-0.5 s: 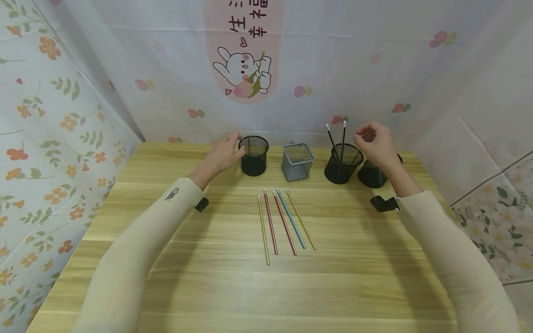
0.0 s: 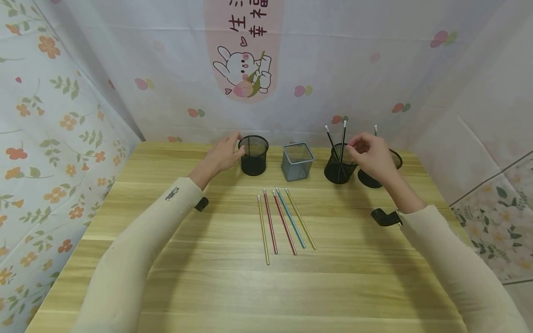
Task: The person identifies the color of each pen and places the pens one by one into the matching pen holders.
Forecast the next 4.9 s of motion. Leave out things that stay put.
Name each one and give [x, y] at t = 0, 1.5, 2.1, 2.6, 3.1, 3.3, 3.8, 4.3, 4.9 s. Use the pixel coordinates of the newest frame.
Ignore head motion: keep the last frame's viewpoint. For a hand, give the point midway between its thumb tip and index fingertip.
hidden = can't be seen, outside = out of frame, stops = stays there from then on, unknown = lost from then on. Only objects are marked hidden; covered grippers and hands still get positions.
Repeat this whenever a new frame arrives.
yellow pencil: [301, 219] [301, 219] [301, 219] [301, 218] [301, 218] [302, 218] [303, 216] [305, 210] [306, 196]
right hand: [351, 148] [304, 197] [297, 205] [296, 206] [299, 206] [298, 206] [298, 202] [301, 195] [304, 183]

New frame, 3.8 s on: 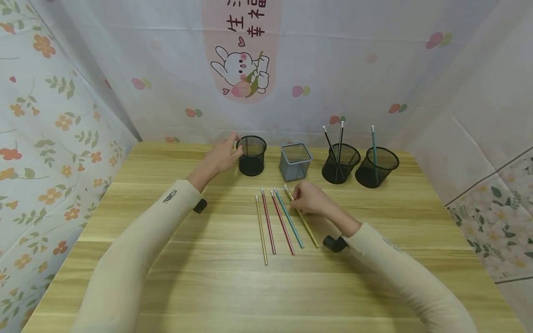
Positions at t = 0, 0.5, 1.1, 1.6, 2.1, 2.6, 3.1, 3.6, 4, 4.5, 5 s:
yellow pencil: [301, 216] [303, 210] [304, 196] [305, 180] [307, 165] [309, 155] [310, 149] [311, 140] [312, 132] [309, 128] [304, 132]
right hand: [296, 203] [299, 195] [302, 183] [304, 167] [307, 153] [310, 144] [312, 136] [314, 128] [317, 120] [316, 114] [310, 117]

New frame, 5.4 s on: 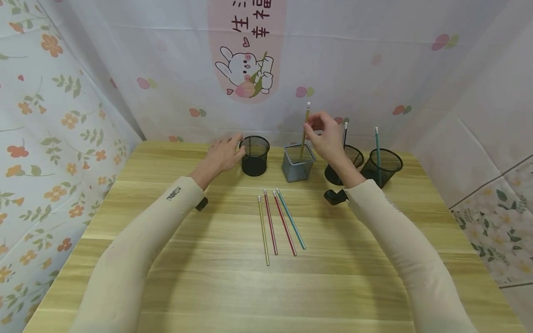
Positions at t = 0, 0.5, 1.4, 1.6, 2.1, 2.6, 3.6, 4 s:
yellow pencil: [304, 139] [288, 151] stops
right hand: [310, 123] [312, 128] [302, 156] [298, 166] [293, 188] [288, 199] stops

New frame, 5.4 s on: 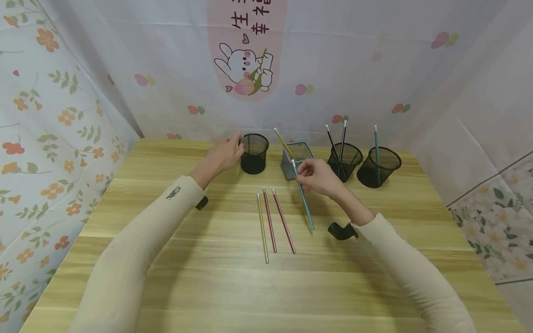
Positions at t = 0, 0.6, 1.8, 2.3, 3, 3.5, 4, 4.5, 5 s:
blue pencil: [303, 195] [303, 185] [303, 155] [308, 148] [343, 133] [367, 126] [381, 122] [391, 119] [399, 122]
right hand: [301, 177] [303, 167] [309, 140] [316, 132] [351, 117] [376, 106] [392, 103] [402, 103] [413, 106]

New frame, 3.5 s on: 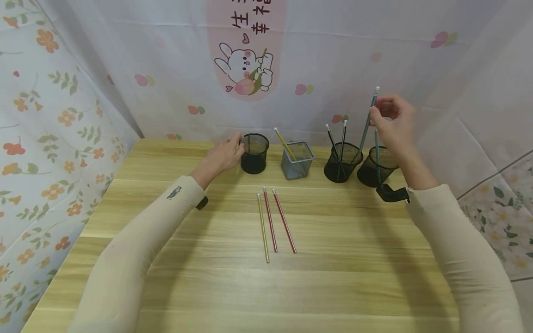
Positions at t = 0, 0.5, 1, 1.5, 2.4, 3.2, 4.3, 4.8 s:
blue pencil: [367, 125] [382, 121] [392, 119] [399, 122] [376, 153] stops
right hand: [376, 105] [392, 102] [402, 102] [413, 105] [399, 127] [385, 132] [320, 177] [297, 200]

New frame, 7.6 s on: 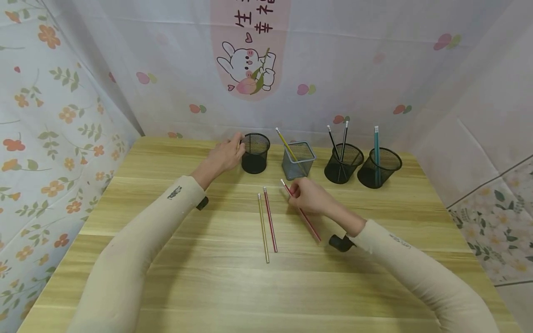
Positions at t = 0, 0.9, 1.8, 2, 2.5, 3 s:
red pencil: [301, 211] [301, 187] [294, 171] [293, 165] [289, 149] [282, 139]
right hand: [295, 198] [298, 174] [294, 158] [293, 154] [292, 139] [286, 129]

